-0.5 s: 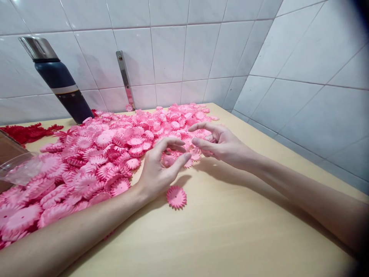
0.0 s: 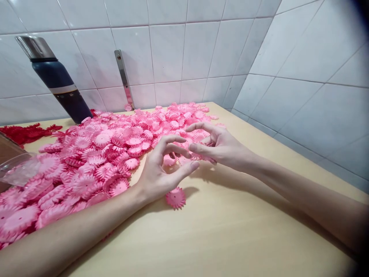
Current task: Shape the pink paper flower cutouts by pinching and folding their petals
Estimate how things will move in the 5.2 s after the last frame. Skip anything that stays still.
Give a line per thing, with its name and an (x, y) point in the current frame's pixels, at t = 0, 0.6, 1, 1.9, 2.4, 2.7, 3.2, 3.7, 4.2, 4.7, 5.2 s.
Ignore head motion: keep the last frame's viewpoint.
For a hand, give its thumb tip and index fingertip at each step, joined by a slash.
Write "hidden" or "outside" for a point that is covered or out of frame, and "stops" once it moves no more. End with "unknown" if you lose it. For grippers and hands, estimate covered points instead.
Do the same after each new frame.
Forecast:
pink paper flower cutout: (175, 198) (175, 198) (175, 198) (187, 149) (186, 152) (184, 148) (187, 148) (191, 154) (176, 147) (186, 151) (184, 149)
pink paper flower cutout: (193, 151) (197, 124) hidden hidden hidden hidden hidden hidden hidden hidden hidden
left hand: (193, 162)/(184, 142) (167, 141)/(163, 128) (179, 143)/(169, 131) (183, 151)/(176, 137) (180, 151)/(176, 138) (182, 152)/(179, 139) (186, 151)/(181, 141) (191, 156)/(186, 146) (178, 145)/(175, 147) (185, 153)/(188, 147) (186, 154)/(185, 148)
right hand: (186, 149)/(183, 135) (201, 126)/(204, 124) (186, 158)/(185, 170) (188, 146)/(193, 139) (191, 149)/(189, 138) (185, 156)/(184, 143) (186, 148)/(189, 138) (187, 145)/(190, 140) (208, 115)/(200, 128) (188, 142)/(189, 148) (184, 150)/(186, 145)

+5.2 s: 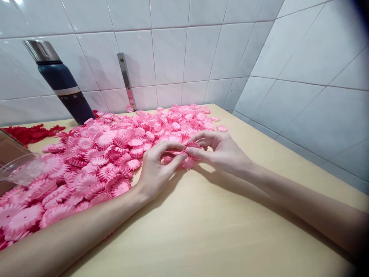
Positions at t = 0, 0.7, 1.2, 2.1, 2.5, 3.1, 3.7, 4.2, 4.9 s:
left hand: (187, 156)/(187, 150) (193, 159)/(188, 151) (192, 157)/(189, 158) (190, 156)/(187, 150) (190, 157)/(183, 148) (185, 152)/(176, 144) (187, 154)/(188, 151) (185, 152)/(188, 150) (189, 157)/(192, 156)
right hand: (186, 152)/(188, 147) (187, 148)/(193, 139) (188, 146)/(189, 140) (190, 155)/(184, 146) (190, 162)/(182, 148) (193, 142)/(193, 140) (190, 160)/(188, 159) (195, 139)/(195, 157) (189, 154)/(193, 164)

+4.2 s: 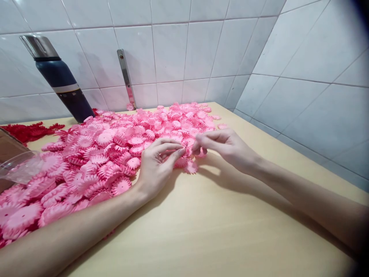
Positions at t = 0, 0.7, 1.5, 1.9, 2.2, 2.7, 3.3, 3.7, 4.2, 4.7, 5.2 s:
pink paper flower cutout: (188, 148) (188, 153) (183, 143) (187, 147) (185, 148) (176, 144) (187, 148) (186, 153) (187, 151) (175, 145) (185, 153)
left hand: (186, 151)/(188, 149) (190, 155)/(193, 154) (176, 145)/(178, 146) (180, 148)/(181, 150) (179, 148)/(180, 148) (176, 145)/(175, 143) (183, 150)/(184, 151) (184, 151)/(184, 152) (185, 149)/(183, 152) (177, 144)/(176, 145) (186, 150)/(185, 152)
right hand: (196, 137)/(196, 156) (190, 152)/(194, 162) (193, 144)/(201, 153) (194, 142)/(200, 159) (191, 150)/(199, 157) (200, 137)/(206, 128) (192, 141)/(195, 149) (190, 157)/(189, 157) (189, 153)/(188, 157) (202, 129)/(203, 130) (187, 155)/(187, 158)

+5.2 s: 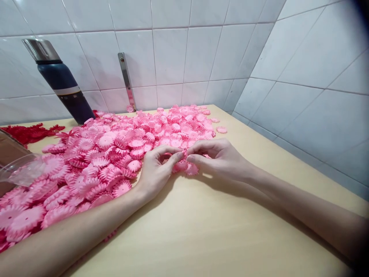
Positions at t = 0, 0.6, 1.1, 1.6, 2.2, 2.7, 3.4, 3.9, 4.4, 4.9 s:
pink paper flower cutout: (185, 156) (170, 146) (184, 156) (185, 156) (186, 157) (187, 158) (189, 158) (189, 160) (187, 159) (187, 157)
left hand: (186, 153)/(185, 155) (171, 145)/(172, 147) (183, 152)/(184, 156) (183, 153)/(184, 157) (182, 155)/(185, 158) (186, 156)/(189, 158) (189, 159)/(193, 159) (189, 159)/(193, 159) (186, 156)/(189, 159) (183, 155)/(187, 157)
right hand: (187, 158)/(186, 161) (203, 135)/(203, 138) (186, 159)/(186, 163) (189, 155)/(187, 161) (188, 156)/(188, 163) (190, 159)/(189, 163) (192, 158)/(193, 165) stops

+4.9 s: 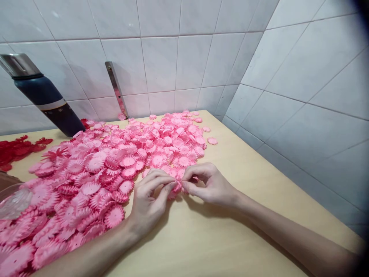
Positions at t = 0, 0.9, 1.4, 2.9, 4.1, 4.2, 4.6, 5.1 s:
pink paper flower cutout: (178, 185) (178, 182) (179, 180) (187, 194) (176, 183) (176, 184) (175, 184) (158, 174)
left hand: (174, 183)/(178, 185) (173, 182)/(176, 180) (172, 179)/(174, 179) (184, 193)/(186, 198) (167, 183)/(169, 193) (170, 182)/(170, 192) (173, 180)/(174, 190) (155, 169)/(157, 172)
right hand: (184, 187)/(183, 192) (177, 184)/(176, 187) (178, 182)/(186, 190) (178, 185)/(194, 200) (184, 181)/(190, 196) (183, 184)/(188, 197) (182, 183)/(186, 193) (202, 148)/(201, 157)

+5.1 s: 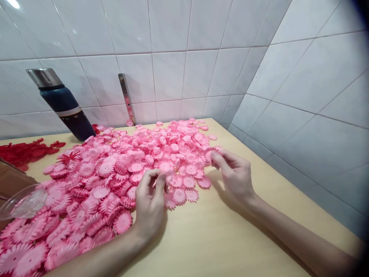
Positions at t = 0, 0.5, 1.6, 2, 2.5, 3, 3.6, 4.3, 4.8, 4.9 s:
pink paper flower cutout: (167, 181) (180, 180) (192, 192) (200, 209) (188, 186) (193, 171) (193, 188) (197, 202) (191, 194) (188, 193)
left hand: (164, 176)/(166, 178) (176, 181)/(176, 170) (193, 190)/(196, 192) (203, 213)/(198, 212) (186, 181)/(182, 185) (171, 173)/(169, 165) (192, 187)/(191, 186) (202, 201)/(191, 204) (187, 193)/(190, 199) (183, 187)/(186, 194)
right hand: (210, 155)/(209, 165) (189, 178)/(188, 178) (189, 187)/(204, 207) (193, 197)/(210, 222) (190, 184)/(196, 207) (193, 168)/(193, 170) (189, 181)/(198, 205) (191, 197)/(209, 216) (189, 193)/(201, 216) (188, 190)/(202, 214)

